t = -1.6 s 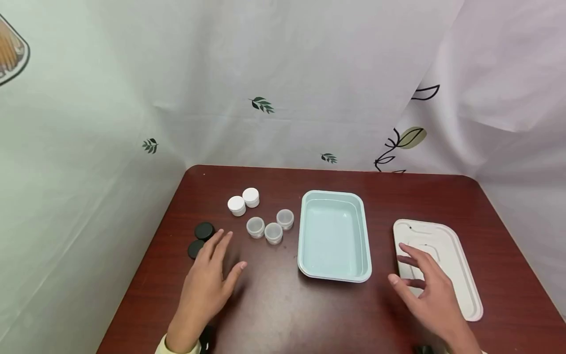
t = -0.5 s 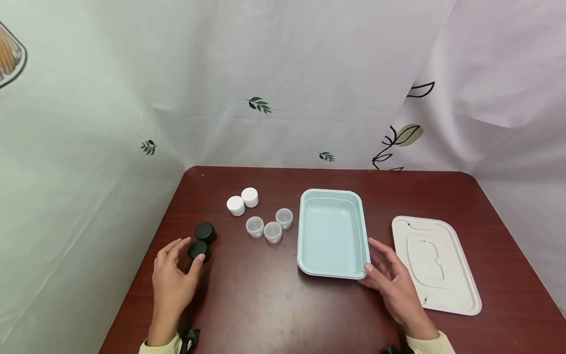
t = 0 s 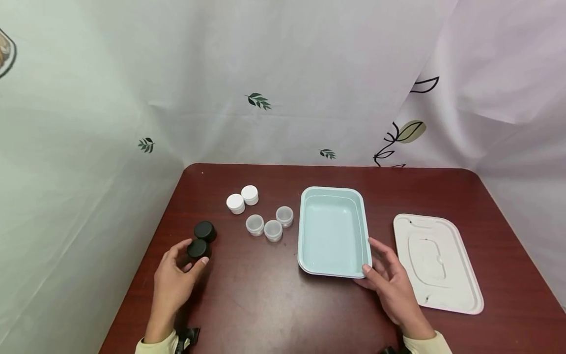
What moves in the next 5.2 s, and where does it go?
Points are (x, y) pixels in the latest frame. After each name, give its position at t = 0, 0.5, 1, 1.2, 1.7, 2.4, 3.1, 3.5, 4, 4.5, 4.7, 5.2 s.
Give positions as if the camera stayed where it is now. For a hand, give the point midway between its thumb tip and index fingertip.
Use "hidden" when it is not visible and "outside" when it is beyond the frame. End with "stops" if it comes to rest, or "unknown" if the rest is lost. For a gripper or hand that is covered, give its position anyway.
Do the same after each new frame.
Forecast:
small black jar: (198, 251) (199, 249) (201, 249) (201, 248) (206, 236) (287, 204) (340, 203) (343, 206) (344, 209) stops
left hand: (191, 252) (189, 249) (192, 249) (192, 247) (199, 234) (282, 202) (338, 201) (342, 206) (343, 208) (343, 209) (342, 208) (333, 201)

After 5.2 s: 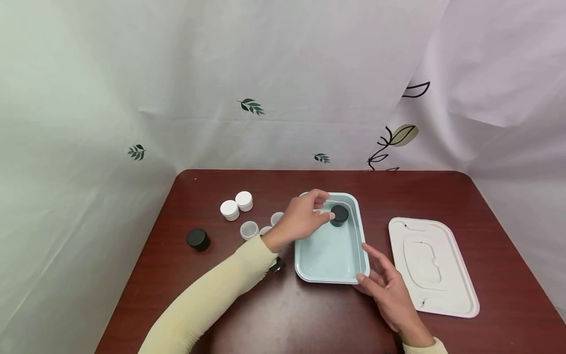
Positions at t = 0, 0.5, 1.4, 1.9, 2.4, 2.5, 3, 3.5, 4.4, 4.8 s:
small black jar: (198, 239) (198, 239) (198, 239) (198, 240) (206, 225) (216, 220) (270, 206) (309, 210) (341, 229) (342, 230)
left hand: (328, 206) (266, 204) (186, 232) (190, 238) (200, 221) (210, 218) (266, 203) (307, 208) (340, 230) (339, 232)

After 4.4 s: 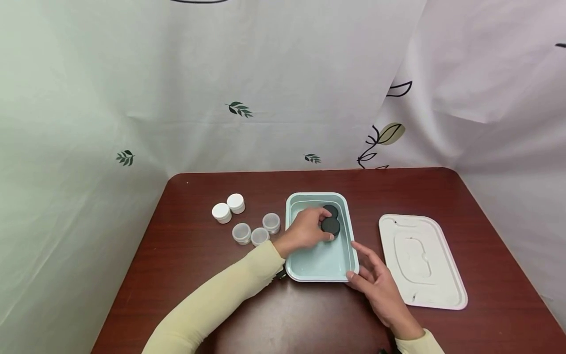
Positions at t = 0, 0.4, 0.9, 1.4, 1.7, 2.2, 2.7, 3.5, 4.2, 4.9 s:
small white jar: (221, 212) (221, 212) (221, 212) (221, 212) (221, 212) (221, 212) (221, 212) (217, 211) (239, 201) (320, 235)
left hand: (330, 228) (330, 231) (330, 230) (314, 215) (287, 206) (224, 201) (205, 208) (209, 208) (232, 199) (316, 232)

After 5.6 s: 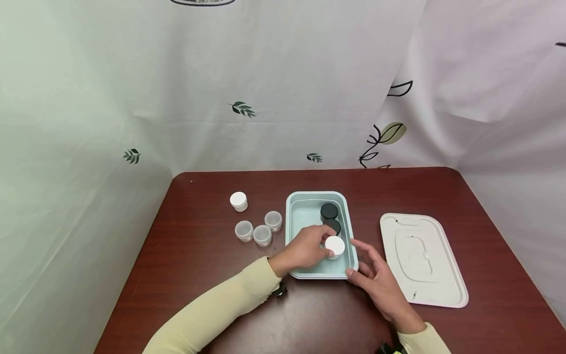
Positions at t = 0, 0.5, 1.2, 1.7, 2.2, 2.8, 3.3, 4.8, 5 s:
small white jar: (239, 201) (239, 201) (239, 201) (239, 201) (239, 201) (239, 201) (238, 201) (289, 215) (305, 228)
left hand: (332, 248) (332, 248) (331, 244) (306, 212) (236, 185) (227, 196) (230, 200) (283, 214) (300, 227)

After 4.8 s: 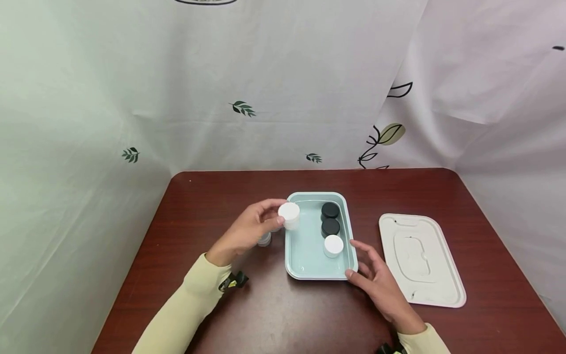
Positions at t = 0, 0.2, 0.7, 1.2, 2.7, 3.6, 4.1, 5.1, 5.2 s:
small white jar: (289, 215) (305, 228) (334, 256) (337, 264) stops
small clear plastic jar: (243, 230) (243, 230) (243, 230) (243, 230) (243, 230) (243, 230) (243, 231) (261, 204) (271, 203)
left hand: (283, 214) (299, 227) (329, 257) (332, 266) (304, 225) (231, 224) (240, 231) (258, 204) (268, 203)

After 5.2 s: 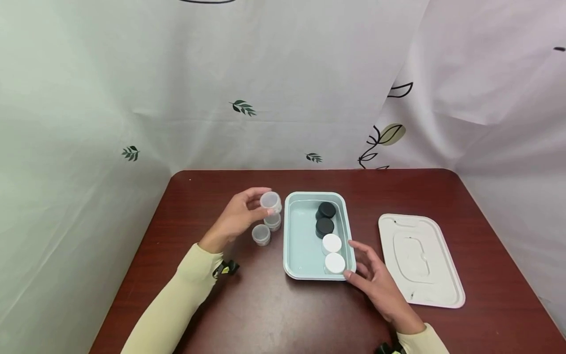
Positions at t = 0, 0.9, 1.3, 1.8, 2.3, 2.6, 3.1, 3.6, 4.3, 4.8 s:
small clear plastic jar: (271, 203) (311, 206) (313, 207) (317, 212) (317, 212) (315, 213) (311, 216) stops
left hand: (268, 202) (309, 204) (310, 205) (308, 211) (308, 212) (310, 213) (295, 198) (263, 200) (252, 232) (256, 236)

